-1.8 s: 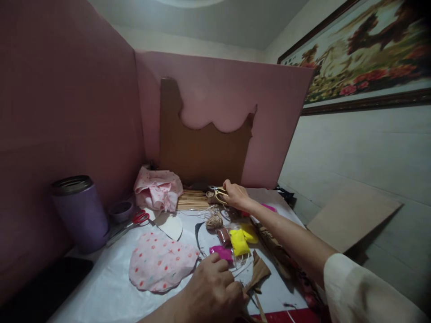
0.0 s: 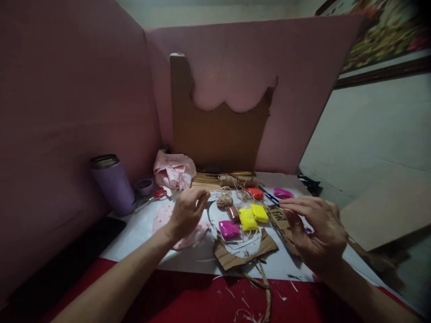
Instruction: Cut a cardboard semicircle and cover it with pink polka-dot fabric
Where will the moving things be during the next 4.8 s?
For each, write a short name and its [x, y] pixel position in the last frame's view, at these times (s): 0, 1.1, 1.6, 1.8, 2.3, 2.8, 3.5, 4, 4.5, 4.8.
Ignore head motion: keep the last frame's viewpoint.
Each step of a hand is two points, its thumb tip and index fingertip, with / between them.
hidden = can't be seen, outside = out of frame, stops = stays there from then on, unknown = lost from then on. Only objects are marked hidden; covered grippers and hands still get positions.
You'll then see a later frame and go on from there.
pink polka-dot fabric piece: [166, 221] [166, 221] [200, 228] [202, 223] hidden hidden hidden hidden hidden hidden
pink polka-dot fabric piece: hidden hidden hidden hidden [261, 178] [320, 171] [314, 173] [310, 173] [312, 173] [314, 172]
brown and black cardboard semicircle: hidden hidden hidden hidden [253, 207] [310, 191] [305, 193] stops
curved cardboard offcut: [244, 257] [244, 257] [244, 257] [244, 257] [244, 257] [270, 246] [236, 202] [224, 209] [253, 247] [250, 238]
left hand: [209, 197]/[208, 207] [185, 219]/[186, 216] [175, 243]/[194, 230] [178, 224]/[190, 220] [252, 211]/[260, 198] [255, 242]/[260, 232] [217, 225]/[236, 215] [207, 223]/[214, 228] [227, 258]/[249, 247] [227, 251]/[242, 238]
right hand: [286, 209]/[283, 210] [292, 213]/[288, 211] [298, 210]/[295, 209] [294, 212]/[293, 213] [281, 223]/[271, 211] [302, 203]/[298, 203] [300, 203]/[299, 209] [299, 205]/[300, 213] [299, 205]/[303, 216] [301, 203]/[301, 211]

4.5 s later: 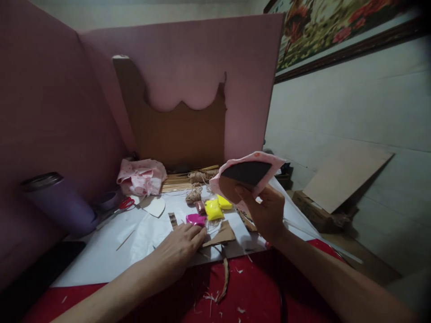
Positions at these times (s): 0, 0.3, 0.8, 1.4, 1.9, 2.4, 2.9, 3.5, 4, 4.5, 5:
pink polka-dot fabric piece: [245, 159] [247, 158] [252, 152] [248, 155] [246, 162] [245, 164] [244, 168] [249, 160] [253, 155] [250, 158] [249, 159]
brown and black cardboard semicircle: [241, 179] [242, 179] [247, 173] [245, 176] [243, 182] [241, 183] [240, 186] [243, 179] [248, 175] [246, 178] [245, 178]
curved cardboard offcut: [217, 236] [214, 228] [243, 237] hidden hidden hidden hidden hidden hidden hidden hidden
thin white paper strip: [176, 307] [176, 307] [176, 307] [176, 307] [176, 307] [190, 275] hidden hidden hidden hidden hidden
left hand: [190, 252]/[211, 237] [190, 245]/[205, 230] [213, 253]/[224, 255] unknown
right hand: [238, 189]/[243, 198] [239, 187]/[242, 194] [244, 183]/[245, 187] [241, 186]/[244, 192] [240, 192]/[242, 191] [239, 193]/[243, 194] [237, 195]/[243, 195] [241, 190]/[244, 190] [245, 186]/[245, 187] [242, 187]/[244, 189] [243, 187]/[246, 191]

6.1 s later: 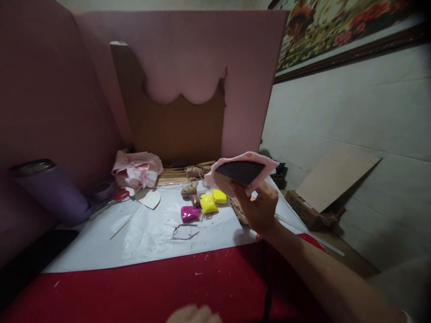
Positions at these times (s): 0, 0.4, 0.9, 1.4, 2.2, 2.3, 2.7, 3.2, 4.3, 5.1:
pink polka-dot fabric piece: hidden hidden hidden hidden hidden hidden [211, 225] [208, 224] [205, 212] [206, 210]
pink polka-dot fabric piece: [240, 159] [238, 160] [238, 160] [223, 158] [199, 179] [197, 181] hidden hidden hidden hidden
brown and black cardboard semicircle: [236, 175] [234, 176] [234, 176] [223, 184] [205, 206] [204, 208] hidden hidden hidden hidden
right hand: [235, 185]/[237, 187] [233, 185]/[236, 187] [234, 186]/[235, 184] [224, 186]/[222, 185] [208, 211]/[207, 204] [207, 213]/[205, 206] [220, 213]/[210, 205] [218, 212]/[206, 208] [208, 205]/[212, 206] [213, 198]/[213, 200]

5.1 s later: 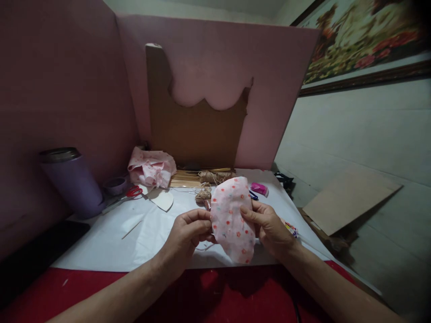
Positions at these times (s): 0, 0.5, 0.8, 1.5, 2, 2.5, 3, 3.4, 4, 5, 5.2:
pink polka-dot fabric piece: [233, 220] [238, 221] [236, 221] [237, 224] [234, 223] [229, 226] [228, 226] [232, 222] [227, 227] [243, 163] [205, 179]
pink polka-dot fabric piece: hidden hidden hidden hidden hidden hidden hidden hidden [206, 244] [224, 247] [226, 252]
left hand: [216, 223]/[216, 222] [216, 227]/[220, 228] [220, 230]/[221, 233] [224, 236]/[223, 237] [223, 230]/[220, 229] [223, 233]/[224, 220] [218, 216]/[222, 211] [216, 222]/[215, 211] [227, 237]/[224, 228] [224, 235]/[224, 235] [227, 240]/[228, 240]
right hand: [240, 208]/[237, 210] [242, 206]/[233, 206] [241, 207]/[232, 206] [240, 208]/[232, 212] [240, 208]/[233, 208] [236, 215]/[232, 217] [234, 215]/[233, 218] [238, 209]/[234, 212] [230, 222]/[231, 226] [245, 155]/[247, 159] [204, 165]/[204, 169]

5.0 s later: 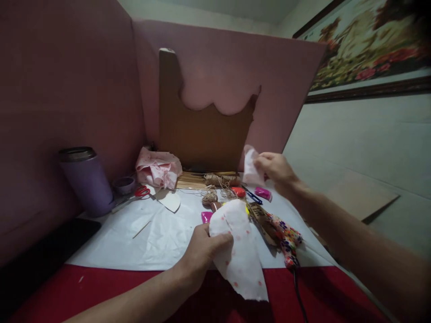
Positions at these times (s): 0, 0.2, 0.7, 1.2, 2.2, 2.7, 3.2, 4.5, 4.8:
pink polka-dot fabric piece: [252, 168] [213, 182] [175, 204] stops
pink polka-dot fabric piece: [237, 249] [240, 253] [229, 231] [234, 236] [242, 245] [244, 226] [252, 277] [229, 250] [225, 236]
brown and black cardboard semicircle: hidden hidden hidden hidden hidden hidden [245, 236] [246, 231] [256, 208]
left hand: [237, 237]/[236, 237] [241, 242]/[240, 242] [225, 222]/[227, 220] [228, 214]/[230, 213] [218, 217]/[218, 221] [262, 303]/outside [224, 215]/[243, 222] [223, 217]/[234, 225] [225, 212]/[225, 220]
right hand: [256, 161]/[258, 165] [216, 169]/[216, 172] [238, 172]/[236, 185] [242, 233]/[235, 227] [249, 241]/[240, 234] [252, 225]/[249, 224] [266, 232]/[256, 229] [259, 231]/[246, 220] [255, 217]/[258, 221]

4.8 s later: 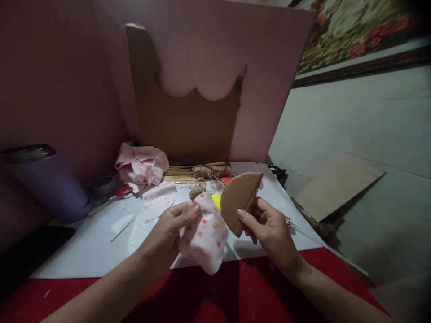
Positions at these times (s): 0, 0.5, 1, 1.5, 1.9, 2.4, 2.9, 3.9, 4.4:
pink polka-dot fabric piece: [203, 233] [224, 226] [221, 240] [220, 246] [212, 242] [217, 238] [214, 249] [219, 259] [231, 265]
brown and black cardboard semicircle: [239, 199] [234, 187] [229, 192] [222, 198] hidden hidden hidden hidden hidden
left hand: [203, 207]/[204, 216] [218, 201]/[216, 208] [207, 204]/[203, 215] [210, 212]/[200, 220] [197, 203]/[191, 217] [207, 206]/[203, 209] [204, 207]/[196, 220] [217, 219]/[217, 221] [217, 220]/[218, 237]
right hand: [238, 209]/[242, 212] [230, 231]/[225, 216] [232, 232]/[226, 227] [228, 247]/[221, 235] [227, 252]/[227, 249] [228, 243]/[218, 236] [224, 256]/[215, 250] [228, 226]/[235, 233] [232, 217]/[238, 229]

